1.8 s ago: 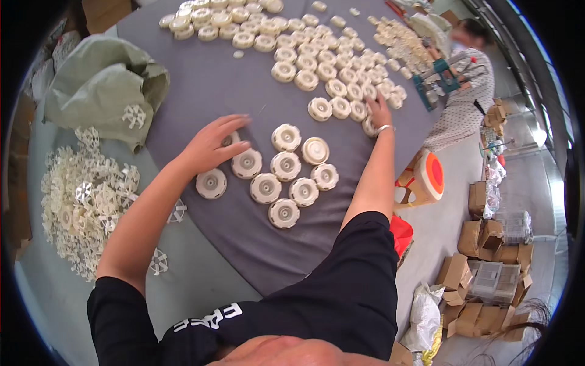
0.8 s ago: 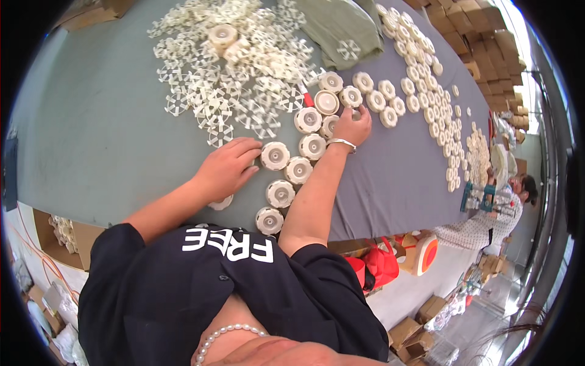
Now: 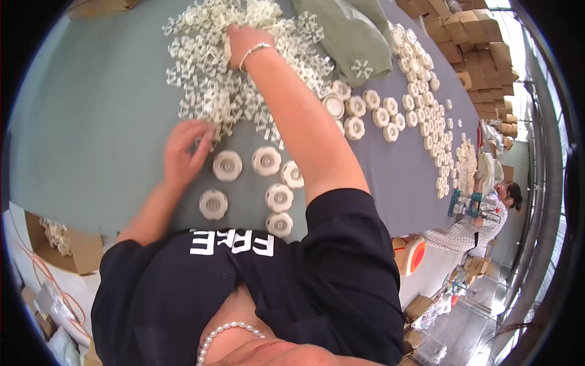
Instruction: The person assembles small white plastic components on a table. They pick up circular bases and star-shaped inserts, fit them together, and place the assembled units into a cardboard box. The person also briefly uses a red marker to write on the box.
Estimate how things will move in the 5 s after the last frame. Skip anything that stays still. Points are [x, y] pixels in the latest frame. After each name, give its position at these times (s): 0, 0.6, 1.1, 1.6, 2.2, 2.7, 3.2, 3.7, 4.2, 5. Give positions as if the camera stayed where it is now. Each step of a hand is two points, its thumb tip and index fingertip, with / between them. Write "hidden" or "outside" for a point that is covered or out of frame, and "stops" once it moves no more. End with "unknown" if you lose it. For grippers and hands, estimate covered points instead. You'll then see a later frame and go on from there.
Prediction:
white circular base: [213, 204] [218, 188] [225, 187] [231, 186] [234, 206] [237, 213] [236, 214] [225, 212] [141, 139] [141, 139]
white circular base: [227, 165] [227, 165] [227, 165] [227, 165] [227, 165] [227, 165] [227, 165] [227, 165] [237, 174] [225, 208]
white circular base: [279, 224] [279, 224] [277, 202] [282, 199] stops
stack of white circular bases: [229, 48] [367, 166] stops
white star-shaped insert: hidden hidden hidden [287, 100] [345, 196] [266, 229] [236, 214] [224, 211] [139, 138] [139, 138]
white star-shaped insert: hidden hidden hidden hidden hidden hidden hidden hidden [301, 162] [228, 211]
left hand: [208, 136]/[210, 130] [221, 218]/[212, 183] [190, 119]/[173, 88] [234, 203]/[223, 174] [227, 223]/[244, 196] [226, 233]/[235, 201] [225, 227]/[226, 199] [219, 228]/[222, 197] [241, 188]/[241, 158] [215, 215]/[220, 188]
right hand: [235, 63]/[235, 36] [356, 164]/[381, 148] [265, 204]/[293, 169] [288, 108]/[289, 98] [349, 189]/[355, 181] [265, 240]/[271, 215] [244, 229]/[240, 204] [269, 203]/[266, 179] [304, 168]/[304, 161] [242, 221]/[229, 196]

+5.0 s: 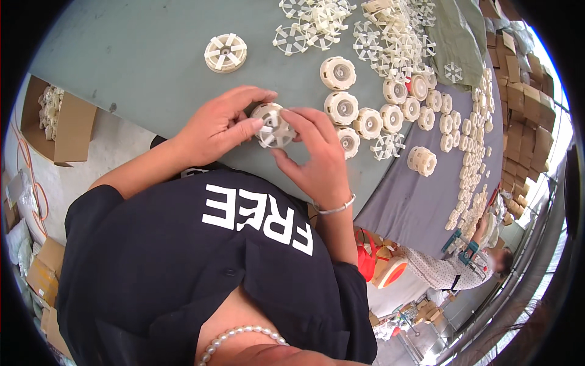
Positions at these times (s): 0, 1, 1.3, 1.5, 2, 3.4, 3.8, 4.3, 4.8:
white circular base: [271, 124] [266, 120] [217, 64] [204, 40] stops
white circular base: [346, 143] [346, 143] [346, 143] [346, 143] [346, 143] [324, 154] [321, 151] [309, 131] [245, 40]
white star-shaped insert: [273, 129] [266, 120] [218, 62] [204, 38] stops
white star-shaped insert: hidden hidden hidden [293, 32] [297, 146] [349, 177] [319, 149] [309, 130] [245, 38]
left hand: [253, 127]/[274, 98] [260, 141]/[279, 97] [207, 83]/[213, 45] [242, 87]/[258, 55] [299, 73]/[337, 52] [302, 164]/[332, 136] [302, 152]/[328, 127] [302, 137]/[324, 105] [327, 124]/[355, 98]
right hand: [281, 151]/[285, 110] [275, 145]/[275, 110] [295, 62]/[296, 52] [299, 51]/[302, 44] [295, 165]/[316, 136] [337, 189]/[358, 166] [307, 167]/[330, 142] [297, 149]/[320, 123] [381, 166]/[389, 157]

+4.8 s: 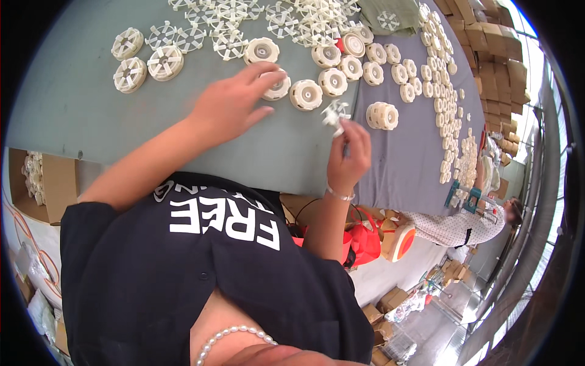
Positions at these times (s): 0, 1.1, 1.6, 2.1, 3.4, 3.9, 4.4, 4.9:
white circular base: [127, 44] [127, 44] [127, 44] [127, 44] [130, 40] [96, 93] hidden hidden
white circular base: [130, 75] [130, 75] [130, 75] [130, 75] [132, 68] [104, 120] hidden hidden
white circular base: [165, 63] [165, 63] [165, 63] [165, 63] [165, 63] [100, 86] hidden hidden
white circular base: [275, 84] [237, 124] [180, 104] [157, 93] [157, 93] [117, 86] [62, 77] [44, 76]
white circular base: [261, 52] [261, 52] [261, 52] [262, 52] [196, 112] [139, 107] [73, 86] [60, 64]
white star-shaped insert: [128, 73] [128, 73] [128, 73] [128, 73] [130, 67] [100, 121] hidden hidden
white star-shaped insert: [165, 60] [165, 60] [165, 60] [165, 60] [165, 60] [98, 86] hidden hidden
white star-shaped insert: [336, 115] [238, 124] [180, 104] [157, 91] [157, 91] [117, 85] [61, 77] [43, 75]
white star-shaped insert: [330, 112] [330, 112] [336, 111] [317, 139] [187, 110] [125, 112] [66, 90] [56, 67]
left hand: [264, 109]/[281, 74] [229, 131]/[241, 97] [183, 111]/[193, 72] [255, 65]/[264, 39] [154, 57]/[150, 34] [119, 116]/[111, 85] unknown
right hand: [337, 132]/[342, 121] [241, 146]/[249, 111] [328, 119]/[342, 111] [327, 136]/[340, 126] [200, 133]/[207, 90] [142, 124]/[137, 83] [80, 99]/[75, 67] [81, 61]/[86, 41]

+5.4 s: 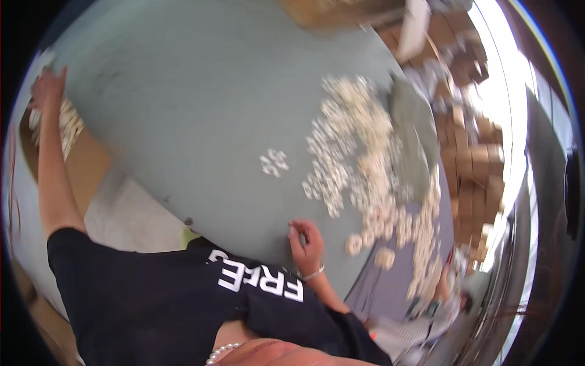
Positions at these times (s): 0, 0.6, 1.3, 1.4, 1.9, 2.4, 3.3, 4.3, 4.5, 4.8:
red and white marker: [380, 212] [380, 212] [380, 212] [380, 212] [380, 212] [376, 213] hidden [381, 138] [379, 143] [399, 132]
red marker cap: [380, 215] [380, 215] [380, 215] [380, 215] [380, 215] [377, 215] hidden [404, 147] [410, 156] [428, 141]
green woven sack: [413, 137] [413, 137] [413, 137] [413, 137] [397, 174] [404, 159] [410, 133] [412, 142] stops
left hand: [67, 65]/[50, 65] [300, 195]/[328, 159] [389, 202]/[400, 193] [406, 198]/[414, 184] [417, 160]/[410, 156] [370, 209]/[371, 208] [385, 232]/[388, 227] [361, 145]/[368, 133] [349, 150]/[358, 136] [344, 139]/[355, 109]
right hand: [295, 231]/[296, 223] [375, 265]/[390, 265] [371, 251]/[377, 245] [395, 230]/[398, 225] [411, 162]/[414, 161] [404, 177]/[402, 168] [403, 172]/[408, 165] [390, 210]/[397, 187] [390, 152]/[382, 139] [392, 129]/[383, 115]

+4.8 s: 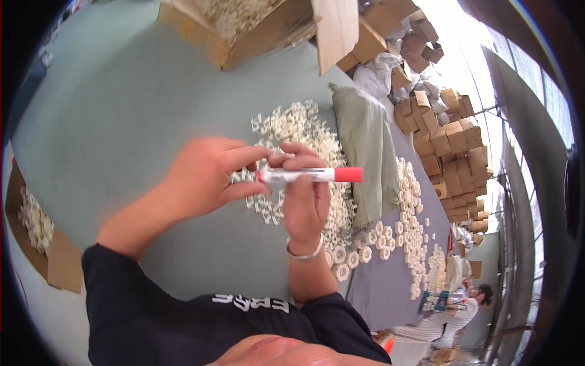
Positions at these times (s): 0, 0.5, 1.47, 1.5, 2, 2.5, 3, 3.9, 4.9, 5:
red and white marker: [309, 175] [298, 201] [115, 35] [112, 40] [116, 49] [123, 49] [238, 249] [192, 173] [95, 62] [95, 62]
red marker cap: [348, 174] [182, 111] [81, 88] [84, 85] [87, 87] [87, 88] [116, 84] [186, 148] [103, 53] [103, 53]
large cardboard box with flap: [256, 27] [256, 27] outside outside [156, 8] [172, 3] [223, 44] stops
left hand: [258, 195]/[263, 158] [266, 189]/[254, 186] [56, 81]/[66, 77] [55, 80]/[67, 75] [50, 83]/[64, 76] [51, 80]/[63, 77] [77, 81]/[94, 58] [201, 143]/[203, 133] [278, 100]/[271, 84] [287, 97]/[282, 78]
right hand: [306, 169]/[295, 155] [274, 196]/[273, 190] [82, 47]/[88, 41] [77, 52]/[83, 47] [82, 59]/[87, 57] [85, 58]/[88, 56] [292, 232]/[284, 208] [279, 260]/[282, 243] [320, 197]/[332, 179] [312, 202]/[321, 189]

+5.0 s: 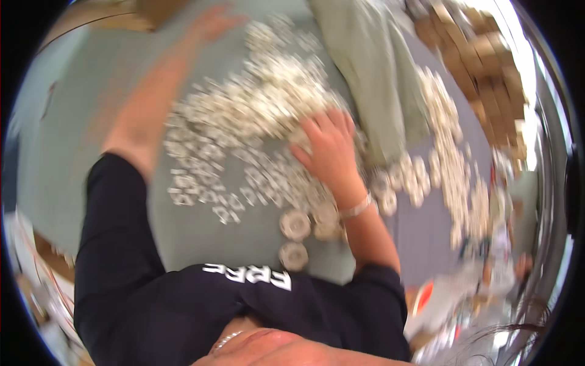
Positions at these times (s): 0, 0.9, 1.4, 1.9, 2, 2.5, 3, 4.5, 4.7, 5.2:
white circular base: [325, 213] [325, 213] [325, 213] [325, 213] [325, 213] [325, 213] [325, 213] [324, 214] [320, 224] [319, 247]
white circular base: [302, 137] [153, 190] [249, 254] [244, 256] stops
white circular base: [329, 231] [329, 231] [329, 231] [309, 262] [303, 271] [291, 279] stops
bunch of metal springs: hidden hidden hidden [345, 256] [335, 262] [272, 287] [248, 259] [247, 219] [245, 220] [235, 219]
metal coil spring: hidden hidden hidden hidden hidden [313, 288] [291, 280] stops
left hand: [246, 25]/[236, 7] [145, 178]/[150, 172] [249, 258]/[254, 244] [293, 267]/[309, 262] [288, 280]/[302, 274] [275, 279]/[284, 278] [245, 258]/[252, 246] [250, 227]/[252, 214] [248, 225]/[249, 215] [235, 223]/[237, 209]
right hand: [295, 146]/[303, 126] [324, 211]/[328, 198] [318, 257]/[327, 246] [338, 257]/[346, 247] [327, 267]/[334, 254] [308, 289]/[316, 284] [300, 261]/[306, 251] [320, 221]/[327, 212] [319, 240]/[324, 238] [323, 244]/[325, 239]

